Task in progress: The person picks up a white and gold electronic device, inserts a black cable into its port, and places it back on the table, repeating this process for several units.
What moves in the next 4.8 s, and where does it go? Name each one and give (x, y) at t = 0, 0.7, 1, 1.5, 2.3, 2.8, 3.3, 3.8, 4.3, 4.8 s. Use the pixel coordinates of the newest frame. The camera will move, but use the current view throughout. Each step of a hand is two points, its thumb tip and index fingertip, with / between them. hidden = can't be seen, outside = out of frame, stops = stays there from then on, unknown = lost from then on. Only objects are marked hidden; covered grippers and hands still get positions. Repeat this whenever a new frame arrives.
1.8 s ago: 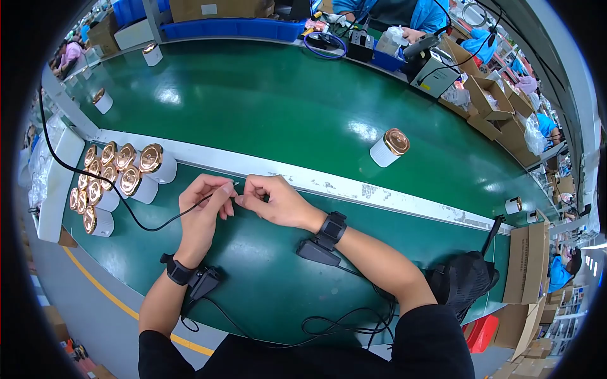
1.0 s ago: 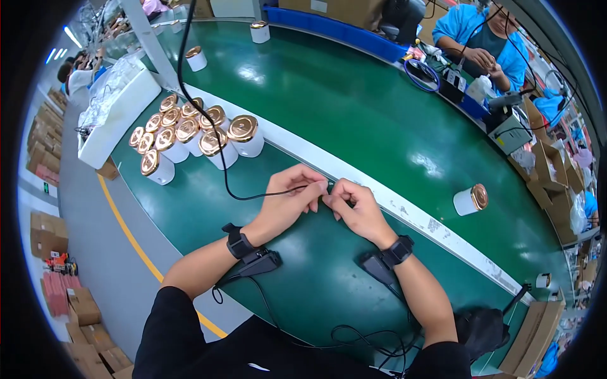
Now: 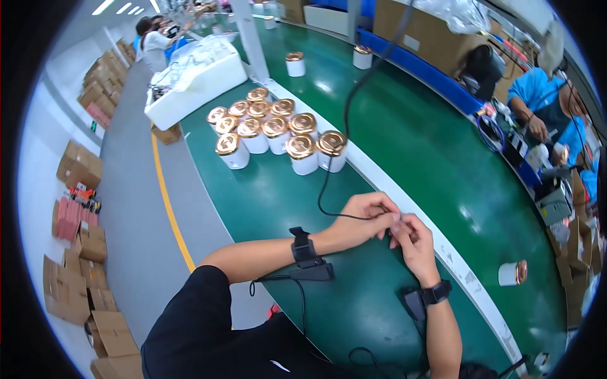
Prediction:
black charging cable: (332, 156) (354, 149) (361, 138) (373, 132) (361, 127) (363, 128) (370, 130) (368, 128) (364, 131) (361, 127)
left hand: (396, 217)/(399, 216) (397, 223)/(399, 218) stops

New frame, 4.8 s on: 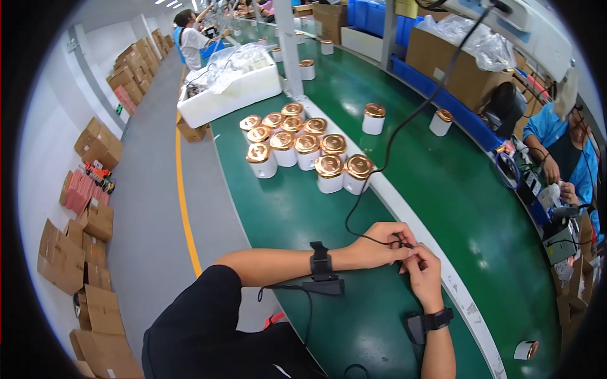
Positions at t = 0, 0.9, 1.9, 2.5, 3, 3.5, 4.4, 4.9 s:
black charging cable: (388, 156) (409, 160) (411, 168) (397, 153) (398, 156) (414, 173) (329, 182) (327, 206)
white and gold device: (441, 122) (441, 122) (441, 122) (441, 122) (441, 122) (441, 122) (457, 189) (422, 233)
left hand: (411, 253)/(413, 246) (412, 251)/(411, 244) (413, 249)/(412, 248) (411, 250)/(412, 249) (409, 251)/(412, 249) (409, 242)/(411, 241) (405, 236)/(407, 232) (408, 248)/(408, 242)
right hand: (407, 253)/(405, 257) (406, 253)/(403, 254) (414, 250)/(417, 268) (410, 256)/(413, 273) (410, 256)/(412, 271) (471, 213)/(468, 222) (479, 185)/(467, 176) (437, 229)/(430, 210)

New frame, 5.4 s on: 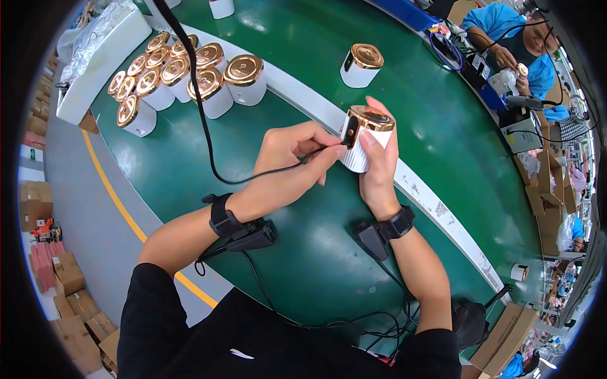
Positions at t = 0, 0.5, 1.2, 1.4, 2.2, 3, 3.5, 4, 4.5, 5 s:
black charging cable: (208, 137) (249, 147) (243, 134) (229, 83) (177, 97) (174, 82) (221, 163) (171, 90) (168, 100) (173, 98)
white and gold device: (366, 138) (391, 139) (492, 201) (506, 212) stops
white and gold device: (361, 65) (361, 65) (361, 65) (395, 85) (363, 123) (366, 130) (353, 130) (451, 114) (470, 145) (470, 145)
left hand: (339, 152)/(337, 150) (336, 139)/(333, 138) (339, 143)/(337, 138) (340, 146)/(338, 141) (338, 142)/(336, 131) (334, 136)/(341, 132) (311, 133)/(307, 133) (311, 123)/(304, 127) (313, 125)/(307, 129) (316, 125)/(310, 131)
right hand: (368, 127)/(369, 99) (347, 130)/(367, 101) (408, 99)/(434, 95) (378, 91)/(399, 78) (361, 116)/(354, 98) (364, 114)/(357, 99) (330, 118)/(344, 93) (426, 94)/(441, 109) (366, 100)/(375, 130) (356, 109)/(370, 137)

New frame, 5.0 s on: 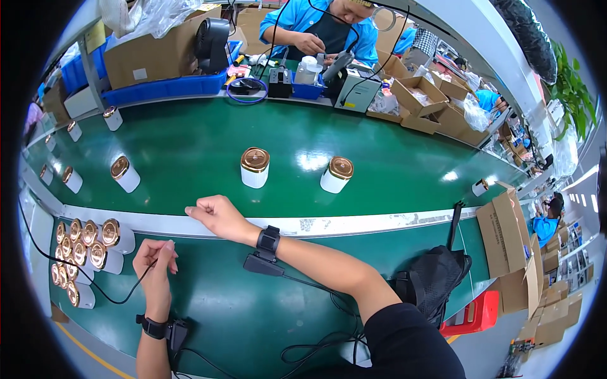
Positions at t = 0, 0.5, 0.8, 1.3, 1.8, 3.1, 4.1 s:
black charging cable: (87, 277) (134, 292) (101, 267) (118, 235) (116, 257) (115, 276) (115, 271)
white and gold device: (125, 174) (125, 174) (125, 174) (135, 182) (162, 229) (167, 232) (172, 235)
left hand: (167, 243)/(168, 249) (172, 245)/(173, 250) (177, 241)/(176, 244) (166, 236)/(165, 231) (171, 238)/(171, 230) (175, 243)/(175, 237) (181, 242)/(180, 245)
right hand: (188, 209)/(213, 220) (190, 209)/(208, 224) (195, 206)/(215, 217) (143, 176)/(151, 152) (179, 205)/(177, 195) (171, 219)/(175, 196) (173, 219)/(176, 202)

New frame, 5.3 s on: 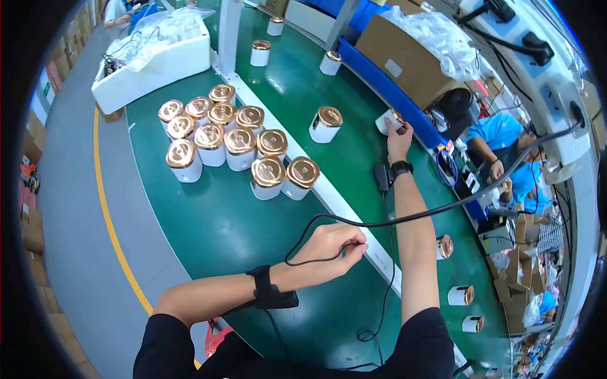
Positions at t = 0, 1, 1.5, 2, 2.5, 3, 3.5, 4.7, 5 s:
black charging cable: (379, 225) (265, 206) (263, 203) (270, 203) (266, 189) (268, 188) (276, 187) (270, 184) (264, 188)
white and gold device: (389, 121) (378, 236) stops
left hand: (365, 245)/(363, 243) (359, 252)/(360, 244) (355, 244)/(354, 240) (354, 243)/(354, 242) (352, 238)/(350, 238) (356, 232)/(355, 230) (354, 230)/(354, 229) (350, 234)/(349, 234) (353, 231)/(352, 230)
right hand: (390, 115)/(402, 116) (378, 225)/(378, 205) (372, 222)/(377, 204) (368, 223)/(375, 203) (367, 222)/(371, 204) (369, 221)/(371, 204) (370, 217)/(370, 204) (368, 221)/(371, 207) (366, 222)/(371, 207)

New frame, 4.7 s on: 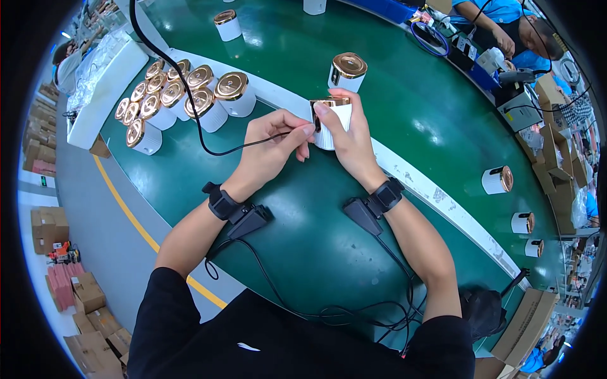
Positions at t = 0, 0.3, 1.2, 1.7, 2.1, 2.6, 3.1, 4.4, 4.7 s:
black charging cable: (196, 116) (190, 122) (188, 112) (191, 113) (200, 103) (209, 91) (221, 97) (218, 130) (215, 128)
white and gold device: (331, 123) (336, 123) (350, 121) (352, 132) (357, 132) (454, 124) (453, 152) stops
white and gold device: (347, 73) (347, 73) (347, 73) (347, 73) (347, 73) (347, 73) (399, 116) (330, 128) (333, 131)
left hand: (308, 132)/(310, 134) (310, 128)/(311, 127) (308, 126)/(312, 127) (310, 130)/(313, 128) (313, 132)/(315, 135) (309, 127)/(310, 129) (315, 135)/(316, 135) (319, 143)/(321, 143) (321, 139)/(323, 140)
right hand: (323, 110)/(329, 96) (323, 112)/(330, 97) (326, 109)/(334, 95) (323, 113)/(337, 96) (320, 115)/(336, 98) (446, 101)/(466, 101) (401, 116)/(412, 96) (337, 120)/(346, 98) (336, 117)/(346, 98)

